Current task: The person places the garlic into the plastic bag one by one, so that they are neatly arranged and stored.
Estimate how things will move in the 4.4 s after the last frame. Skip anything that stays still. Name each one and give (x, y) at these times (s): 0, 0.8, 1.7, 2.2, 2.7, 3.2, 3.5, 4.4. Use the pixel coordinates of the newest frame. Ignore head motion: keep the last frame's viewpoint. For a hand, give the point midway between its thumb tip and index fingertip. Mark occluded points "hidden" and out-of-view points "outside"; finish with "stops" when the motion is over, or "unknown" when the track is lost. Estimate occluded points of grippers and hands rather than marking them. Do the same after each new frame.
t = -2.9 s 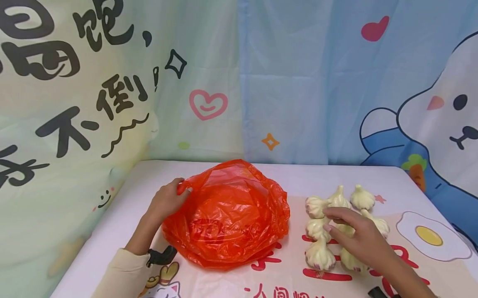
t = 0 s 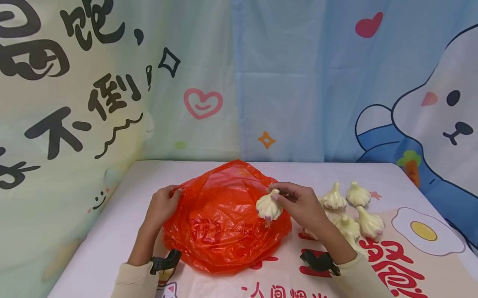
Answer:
white garlic bulb: (269, 206) (242, 193) (231, 192) (229, 187) stops
right hand: (275, 191) (250, 179) (238, 179) (236, 174) (237, 175) (235, 178) (239, 177) (253, 184)

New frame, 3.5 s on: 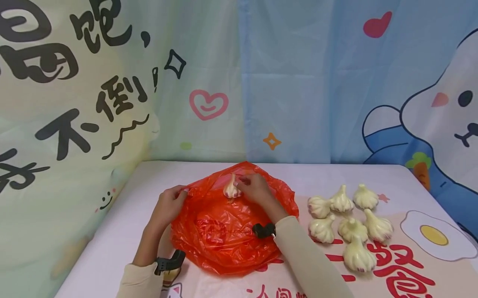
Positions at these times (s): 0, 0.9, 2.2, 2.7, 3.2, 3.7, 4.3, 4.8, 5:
right hand: (244, 178) (258, 185) (303, 206) (333, 212) (352, 218) (355, 225) (352, 232) stops

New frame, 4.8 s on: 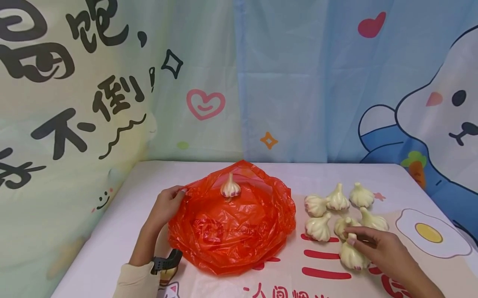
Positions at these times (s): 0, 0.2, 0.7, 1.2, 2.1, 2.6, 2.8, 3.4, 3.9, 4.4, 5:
white garlic bulb: (354, 254) (352, 255) (338, 243) (318, 226) (284, 205) (273, 198) (272, 195) (259, 187) (249, 185) stops
right hand: (347, 234) (347, 233) (337, 219) (322, 207) (290, 187) (279, 181) (280, 178) (266, 169) (254, 168) (253, 173) (255, 169)

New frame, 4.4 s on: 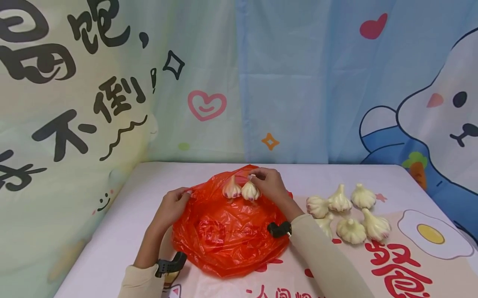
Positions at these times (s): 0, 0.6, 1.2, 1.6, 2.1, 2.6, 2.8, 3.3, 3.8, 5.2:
right hand: (255, 174) (257, 171) (255, 173) (256, 171) (257, 170) (265, 173) (269, 179) (295, 193) (318, 202) (323, 216)

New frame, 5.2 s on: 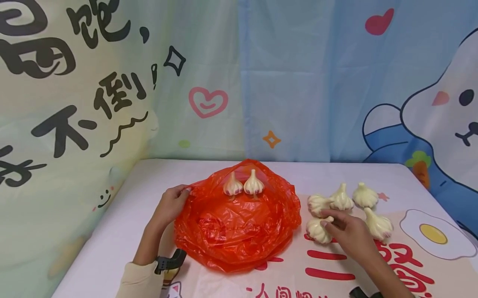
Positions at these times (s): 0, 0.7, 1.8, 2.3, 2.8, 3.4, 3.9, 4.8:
white garlic bulb: (320, 230) (318, 230) (307, 218) (286, 207) (271, 194) (252, 191) (242, 193) (228, 200)
right hand: (324, 215) (321, 216) (313, 204) (295, 193) (279, 182) (259, 180) (250, 181) (234, 187)

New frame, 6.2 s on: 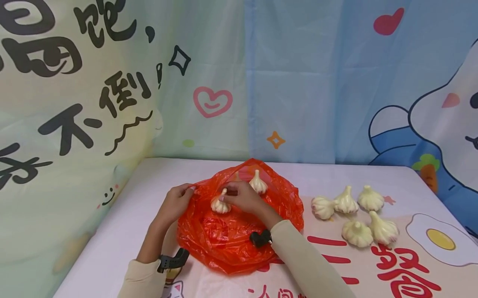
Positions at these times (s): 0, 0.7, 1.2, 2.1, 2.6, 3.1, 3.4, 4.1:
right hand: (227, 191) (232, 180) (241, 175) (279, 182) (298, 195) (319, 208) (336, 213) (364, 207)

